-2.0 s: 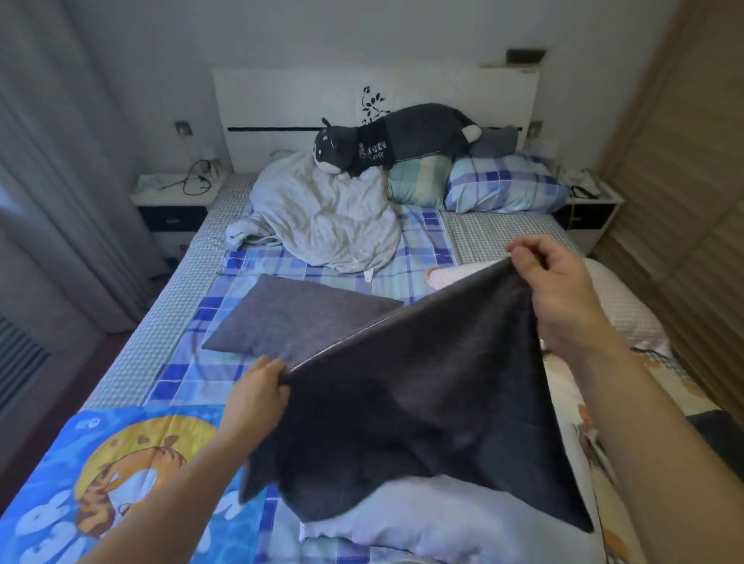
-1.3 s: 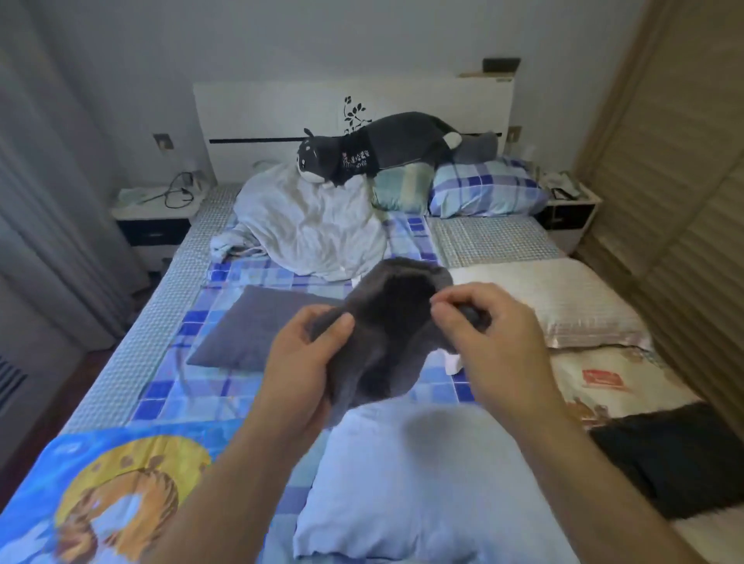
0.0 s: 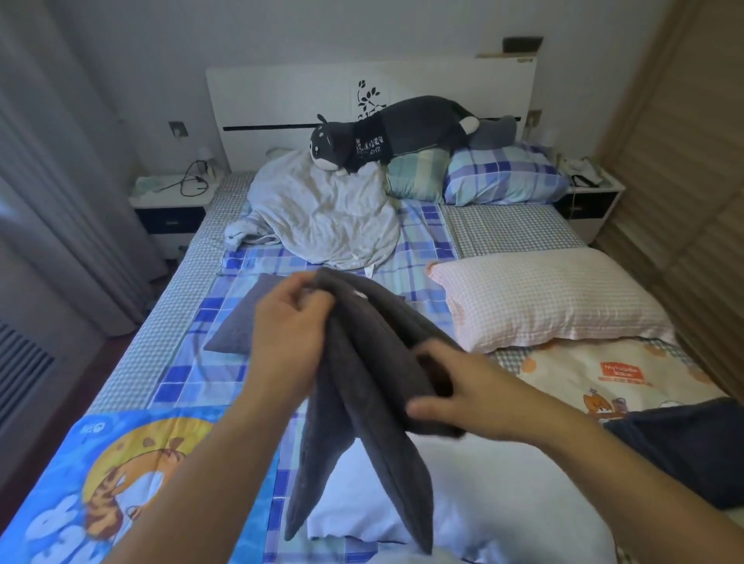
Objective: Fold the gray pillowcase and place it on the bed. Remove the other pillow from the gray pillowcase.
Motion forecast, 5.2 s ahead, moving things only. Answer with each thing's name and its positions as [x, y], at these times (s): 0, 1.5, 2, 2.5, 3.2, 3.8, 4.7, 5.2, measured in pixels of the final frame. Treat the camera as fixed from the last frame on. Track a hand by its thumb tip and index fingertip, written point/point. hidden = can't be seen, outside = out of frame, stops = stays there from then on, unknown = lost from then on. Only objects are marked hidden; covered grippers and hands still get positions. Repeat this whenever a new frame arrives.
gray pillowcase: [366, 372] [232, 367] [141, 521] [166, 492] stops
gray zippered pillowcase: [238, 320] [238, 320] [238, 320] [238, 320] [238, 320] [364, 309] [519, 377] [444, 297]
white pillow with red piping: [477, 494] [477, 494] [477, 494] [444, 449] [450, 496] stops
left hand: [326, 299]/[339, 284] [84, 371]/[89, 353] outside [345, 454]/[323, 446] [356, 356]/[351, 372] [349, 325]/[346, 324] [364, 426]/[358, 442] [362, 338]/[363, 345]
right hand: [407, 411]/[414, 378] [265, 367]/[262, 325] [276, 512]/[288, 490] [506, 481]/[507, 464] [450, 422]/[452, 414] [448, 421]/[448, 418] [588, 431]/[595, 437] [501, 407]/[508, 389]

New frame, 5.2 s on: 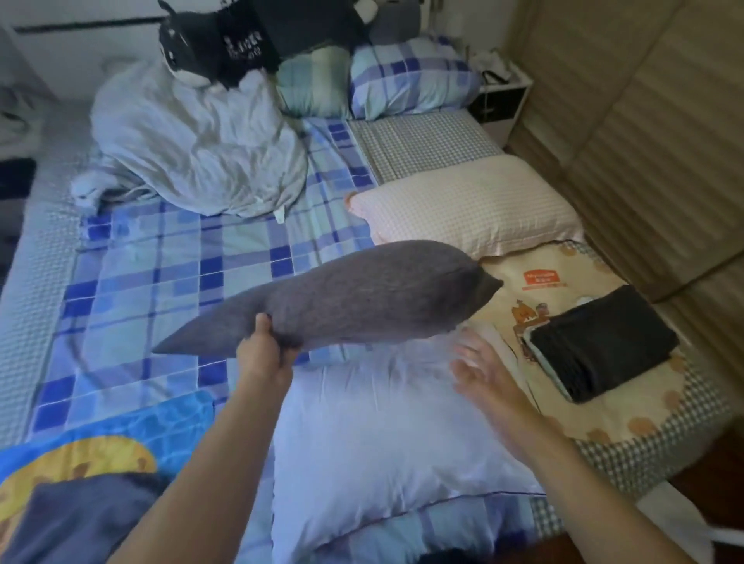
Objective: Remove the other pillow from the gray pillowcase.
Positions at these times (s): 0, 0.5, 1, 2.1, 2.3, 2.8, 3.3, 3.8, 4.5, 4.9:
gray zippered pillowcase: [343, 300] outside [93, 494] [364, 457] [356, 448] [351, 390] [263, 461] [298, 560] outside outside
white pillow with red piping: [395, 430] [391, 360] [248, 247] [233, 301] stops
left hand: [271, 314]/[277, 319] outside [17, 504]/[38, 502] [308, 454]/[308, 416] [290, 443]/[272, 394] outside/[284, 473] [261, 423]/[247, 378] [346, 476]/[315, 411] [300, 430]/[290, 432] [296, 437]/[286, 465]
right hand: [441, 368]/[445, 340] [366, 342]/[353, 322] [238, 265]/[231, 238] [434, 429]/[442, 393] [456, 411]/[478, 408] [398, 291]/[392, 305] [388, 293]/[378, 315] [367, 386]/[354, 393] [317, 413]/[300, 417] [313, 422]/[299, 425]

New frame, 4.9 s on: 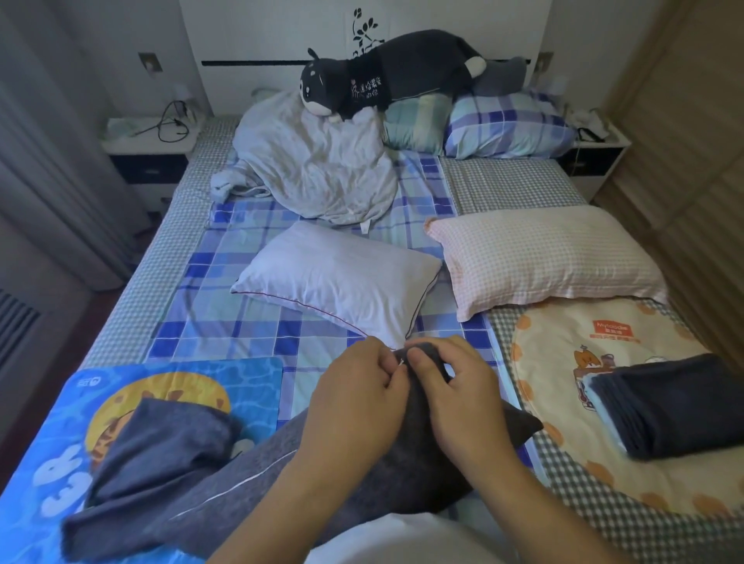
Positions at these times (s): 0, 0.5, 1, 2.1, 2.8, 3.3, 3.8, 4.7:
gray zippered pillowcase: [384, 465] [386, 453] [418, 444] [393, 459] [436, 446] [443, 424] [400, 426] [409, 383]
white pillow with red piping: hidden hidden [421, 413] [405, 388] [430, 414] [456, 376] [475, 342] [518, 349]
left hand: [398, 358]/[389, 376] [378, 379]/[370, 409] [355, 425]/[358, 439] [259, 429]/[265, 449] [289, 462]/[303, 457] [352, 379]/[385, 378] [308, 382]/[309, 401] [345, 346]/[351, 369]
right hand: [412, 352]/[403, 350] [452, 338]/[445, 349] [454, 379]/[451, 385] [386, 428]/[396, 447] [375, 448]/[356, 440] [411, 405]/[413, 398] [586, 285]/[577, 303] [463, 329]/[468, 327]

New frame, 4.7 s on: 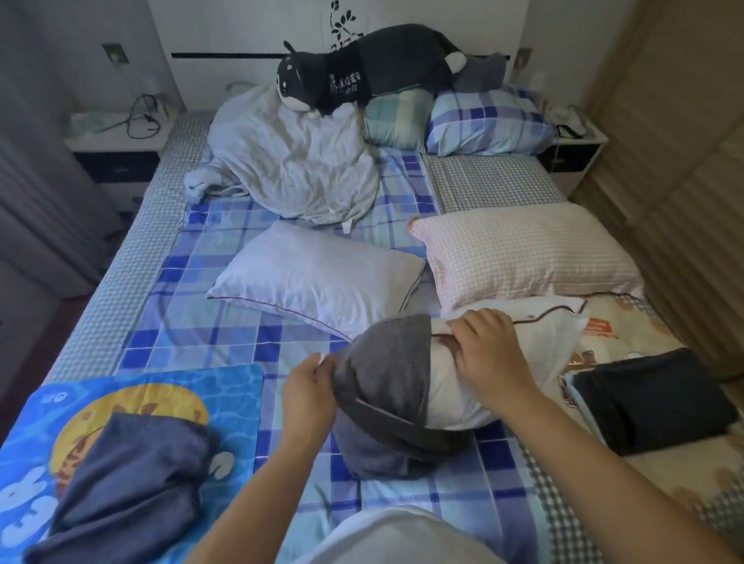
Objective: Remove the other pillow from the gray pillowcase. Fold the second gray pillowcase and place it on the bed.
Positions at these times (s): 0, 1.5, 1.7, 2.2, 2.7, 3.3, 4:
gray zippered pillowcase: [389, 395] [358, 451] [314, 477] [302, 442] [278, 428] [327, 389] [404, 354]
white pillow with red piping: [500, 361] [477, 363] [475, 372] [409, 212] [325, 246] stops
left hand: [323, 358]/[329, 383] [288, 499]/[289, 497] [186, 498]/[197, 491] [231, 420]/[251, 405] [226, 399]/[253, 402] [227, 316]/[236, 319] [345, 369]/[320, 378]
right hand: [444, 337]/[449, 335] [433, 380]/[407, 324] [441, 396]/[433, 363] [424, 237]/[421, 232] [380, 313]/[366, 299] [404, 376]/[410, 362] [413, 228]/[398, 223]

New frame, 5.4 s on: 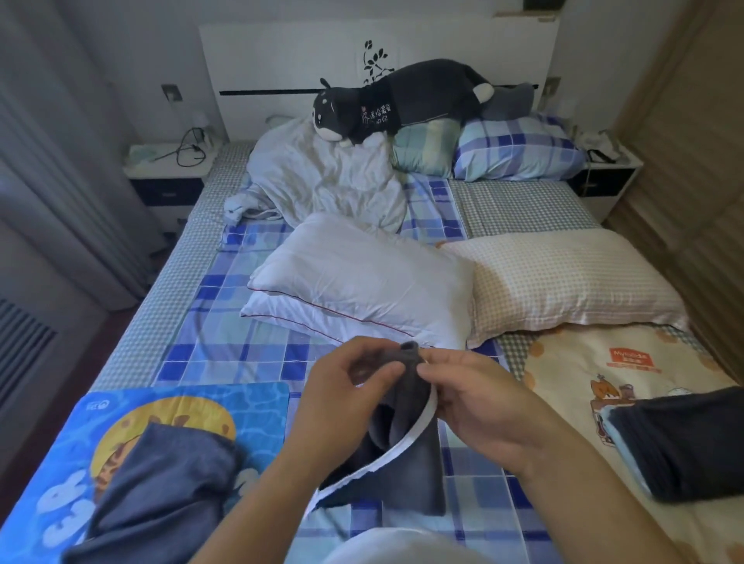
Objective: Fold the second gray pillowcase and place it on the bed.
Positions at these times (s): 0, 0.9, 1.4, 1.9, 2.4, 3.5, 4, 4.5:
gray zippered pillowcase: [395, 436] [435, 438] [447, 407] [466, 395] [467, 373] [461, 382] [476, 368] [394, 434]
left hand: [396, 368]/[401, 354] [427, 327]/[408, 311] [351, 397]/[356, 370] [449, 375]/[434, 375] [386, 321]/[392, 328] [370, 350]/[385, 349] [325, 314]/[343, 308] [403, 304]/[412, 300]
right hand: [417, 372]/[391, 374] [423, 345]/[437, 359] [471, 297]/[455, 311] [475, 284]/[453, 299] [540, 289]/[532, 302] [599, 272]/[577, 278] [634, 267]/[612, 270] [472, 313]/[457, 319]

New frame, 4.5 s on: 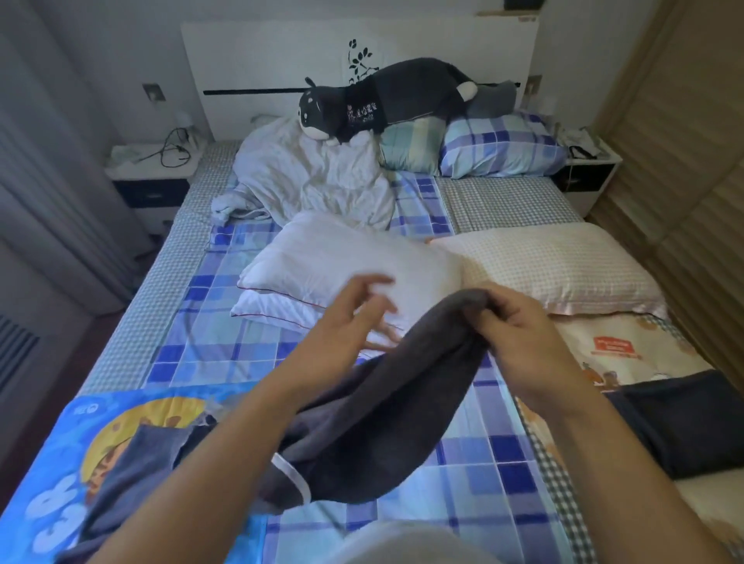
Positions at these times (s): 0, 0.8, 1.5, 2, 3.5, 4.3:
gray zippered pillowcase: [384, 419] [450, 368] [453, 413] [458, 399] [447, 382] [444, 398]
left hand: [390, 295]/[399, 290] [413, 388]/[396, 393] [438, 384]/[447, 371] [450, 390]/[436, 404] [447, 408]/[455, 373] [405, 344]/[406, 349]
right hand: [456, 300]/[441, 306] [473, 265]/[458, 278] [438, 291]/[423, 303] [471, 262]/[454, 271] [487, 257]/[462, 258] [572, 276]/[556, 282]

